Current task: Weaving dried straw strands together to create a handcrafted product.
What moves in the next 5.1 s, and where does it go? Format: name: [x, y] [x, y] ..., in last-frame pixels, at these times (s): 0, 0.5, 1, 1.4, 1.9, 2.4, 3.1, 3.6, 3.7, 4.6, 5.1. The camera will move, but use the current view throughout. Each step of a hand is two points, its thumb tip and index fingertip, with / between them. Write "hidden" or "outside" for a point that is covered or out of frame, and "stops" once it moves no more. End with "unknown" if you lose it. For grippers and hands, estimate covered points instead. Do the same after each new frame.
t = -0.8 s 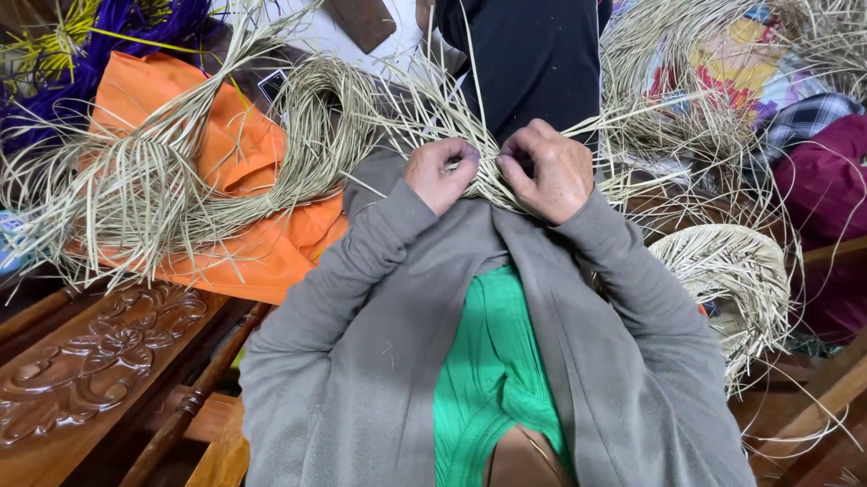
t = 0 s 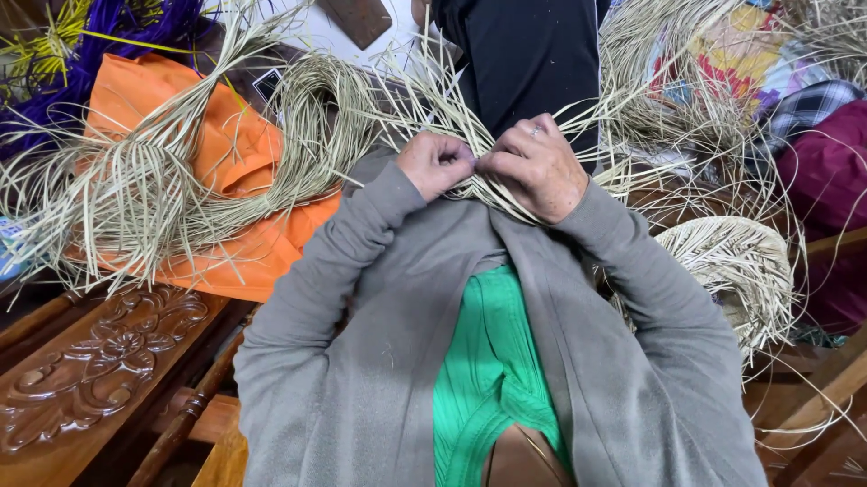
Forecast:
partly woven straw piece: [482, 168] [489, 166] [529, 114] [546, 88] [530, 95] [526, 97] [532, 92] [540, 90] [539, 90] [544, 90] [552, 96]
left hand: [470, 169]/[469, 172] [471, 165]/[469, 168] [526, 110]/[523, 114] [539, 113]/[530, 112] [511, 102]/[518, 102] [523, 120]/[518, 106] [518, 102]/[518, 107] [531, 103]/[529, 105] [524, 99]/[524, 103] [536, 102]/[528, 105] [541, 102]/[535, 105]
right hand: [483, 165]/[484, 169] [550, 132]/[562, 67] [548, 109]/[540, 101] [553, 108]/[551, 94] [535, 118]/[538, 114] [538, 83]/[529, 85] [543, 103]/[542, 102] [550, 103]/[549, 98] [552, 102]/[549, 106] [548, 99]/[569, 94] [554, 90]/[578, 97]

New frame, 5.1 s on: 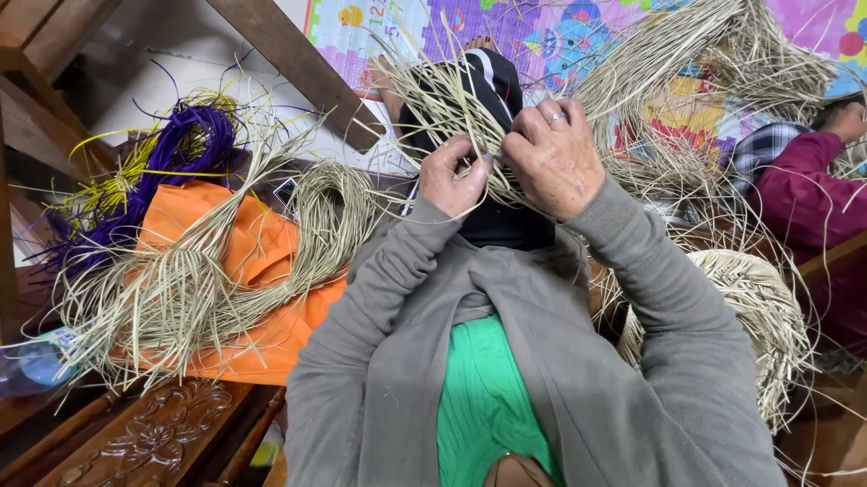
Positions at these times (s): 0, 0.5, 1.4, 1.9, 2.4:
partly woven straw piece: [496, 152] [495, 147] [496, 147] [463, 143] [460, 136]
left hand: [489, 157]/[485, 161] [483, 153]/[481, 158] [491, 148]/[483, 153] [454, 133]/[447, 139] [446, 133]/[443, 140]
right hand: [496, 146]/[516, 148] [497, 170]/[503, 147] [510, 173]/[510, 163] [604, 184]/[598, 185] [675, 192]/[668, 193]

